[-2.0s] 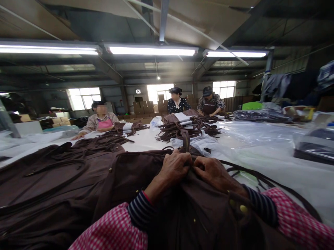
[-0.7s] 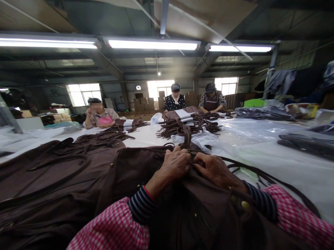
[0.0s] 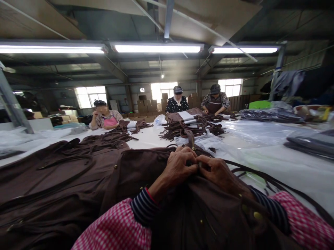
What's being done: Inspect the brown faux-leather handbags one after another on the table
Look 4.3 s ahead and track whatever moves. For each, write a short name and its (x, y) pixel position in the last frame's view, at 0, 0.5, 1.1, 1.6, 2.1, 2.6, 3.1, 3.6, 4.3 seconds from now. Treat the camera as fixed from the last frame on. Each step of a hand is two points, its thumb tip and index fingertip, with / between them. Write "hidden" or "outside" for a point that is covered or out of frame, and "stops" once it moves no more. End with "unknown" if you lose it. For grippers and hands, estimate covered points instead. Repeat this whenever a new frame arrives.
brown faux-leather handbag: (188, 207) (189, 208) (189, 208) (188, 208) (189, 211) (187, 207) (181, 186) (178, 191) (187, 205)
brown shoulder strap with white wrap: hidden hidden hidden hidden hidden hidden hidden (214, 153) (255, 169)
left hand: (197, 166)/(197, 168) (201, 162)/(199, 164) (200, 169)/(201, 169) (202, 175)/(201, 175) (203, 174)/(204, 172) (201, 174)/(200, 175) (196, 172)/(194, 175) (199, 176)/(197, 177) (198, 175)/(199, 175)
right hand: (199, 168)/(194, 166) (201, 168)/(197, 168) (201, 170)/(199, 172) (202, 167)/(203, 167) (199, 164)/(201, 165) (230, 157)/(230, 158) (221, 153)/(216, 153) (215, 153)/(216, 154) (260, 168)/(264, 176)

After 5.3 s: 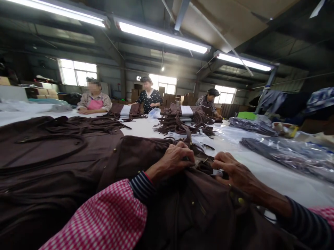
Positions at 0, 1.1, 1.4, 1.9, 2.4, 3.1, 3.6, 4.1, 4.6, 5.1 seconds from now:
brown shoulder strap with white wrap: (215, 170) (211, 171) (219, 173) (220, 175) (212, 169) (210, 168) (210, 170) (206, 167) (208, 164) (207, 164)
left hand: (195, 166)/(194, 165) (195, 167)/(194, 164) (195, 167)/(194, 164) (194, 165)/(194, 165) (194, 164)/(193, 164) (193, 164)/(191, 165) (195, 164)/(193, 165) (195, 158)/(193, 160) (195, 159)/(193, 160) (195, 157)/(191, 159)
right hand: (218, 176)/(216, 175) (211, 179)/(202, 165) (212, 164)/(205, 162) (198, 166)/(204, 168) (202, 151)/(204, 156) (196, 151)/(199, 156) (202, 162)/(200, 161) (190, 148)/(189, 146) (195, 145)/(195, 144) (191, 143)/(192, 147)

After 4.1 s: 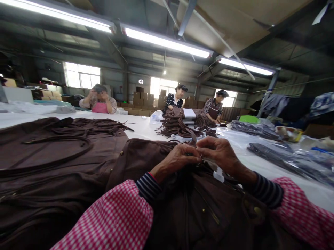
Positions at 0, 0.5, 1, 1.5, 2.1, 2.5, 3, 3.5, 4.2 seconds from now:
brown faux-leather handbag: (189, 200) (188, 199) (188, 198) (189, 200) (189, 200) (189, 199) (188, 200) (188, 198) (195, 212)
brown shoulder strap with white wrap: (215, 171) (217, 168) (216, 168) (216, 172) (216, 173) (216, 172) (216, 173) (220, 171) (226, 180)
left hand: (203, 161)/(201, 163) (203, 162)/(200, 163) (203, 159)/(198, 162) (202, 157)/(199, 162) (202, 160)/(200, 163) (202, 158)/(200, 162) (202, 157)/(198, 162) (201, 160)/(201, 157) (224, 207)/(229, 199)
right hand: (197, 150)/(196, 149) (202, 147)/(202, 146) (198, 146)/(199, 150) (201, 152)/(202, 157) (200, 154)/(202, 160) (201, 153)/(203, 158) (199, 156)/(203, 161) (210, 151)/(210, 156) (239, 192)/(230, 184)

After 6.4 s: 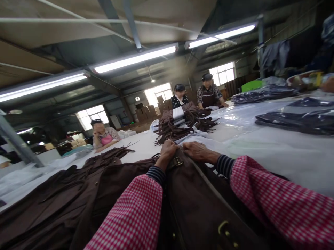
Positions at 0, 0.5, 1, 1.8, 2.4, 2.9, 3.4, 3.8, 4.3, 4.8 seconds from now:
brown faux-leather handbag: (167, 215) (166, 220) (171, 224) (181, 245) (164, 228) (163, 222) (161, 217) (145, 242) (166, 211) (154, 204)
left hand: (179, 147)/(176, 148) (177, 148)/(176, 148) (182, 146)/(180, 143) outside unknown
right hand: (185, 150)/(185, 152) (202, 165)/(206, 169) (234, 183)/(231, 183) outside/(267, 246) outside (227, 186)/(222, 187) (224, 193)/(226, 194) (197, 199)/(198, 198) unknown

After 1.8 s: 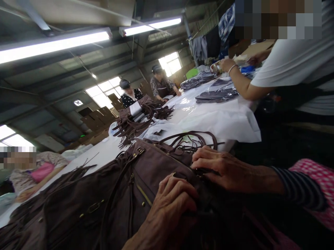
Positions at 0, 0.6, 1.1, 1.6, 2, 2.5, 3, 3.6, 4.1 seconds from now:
brown faux-leather handbag: (140, 205) (132, 207) (136, 206) (135, 205) (115, 226) (135, 196) (125, 200) (129, 195) (129, 195)
left hand: (196, 214)/(193, 215) (219, 223)/(221, 209) unknown
right hand: (204, 174)/(194, 174) (206, 174)/(204, 178) (175, 154)/(173, 156) (175, 160)/(178, 160) (154, 172)/(157, 172) unknown

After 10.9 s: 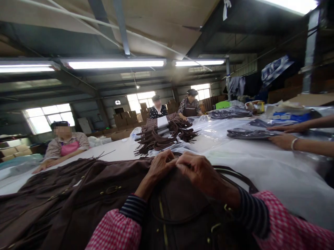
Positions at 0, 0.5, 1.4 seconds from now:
left hand: (177, 160)/(175, 163) (171, 154)/(169, 158) (164, 154)/(164, 158)
right hand: (179, 167)/(178, 173) (193, 157)/(189, 158) (174, 160)/(180, 159)

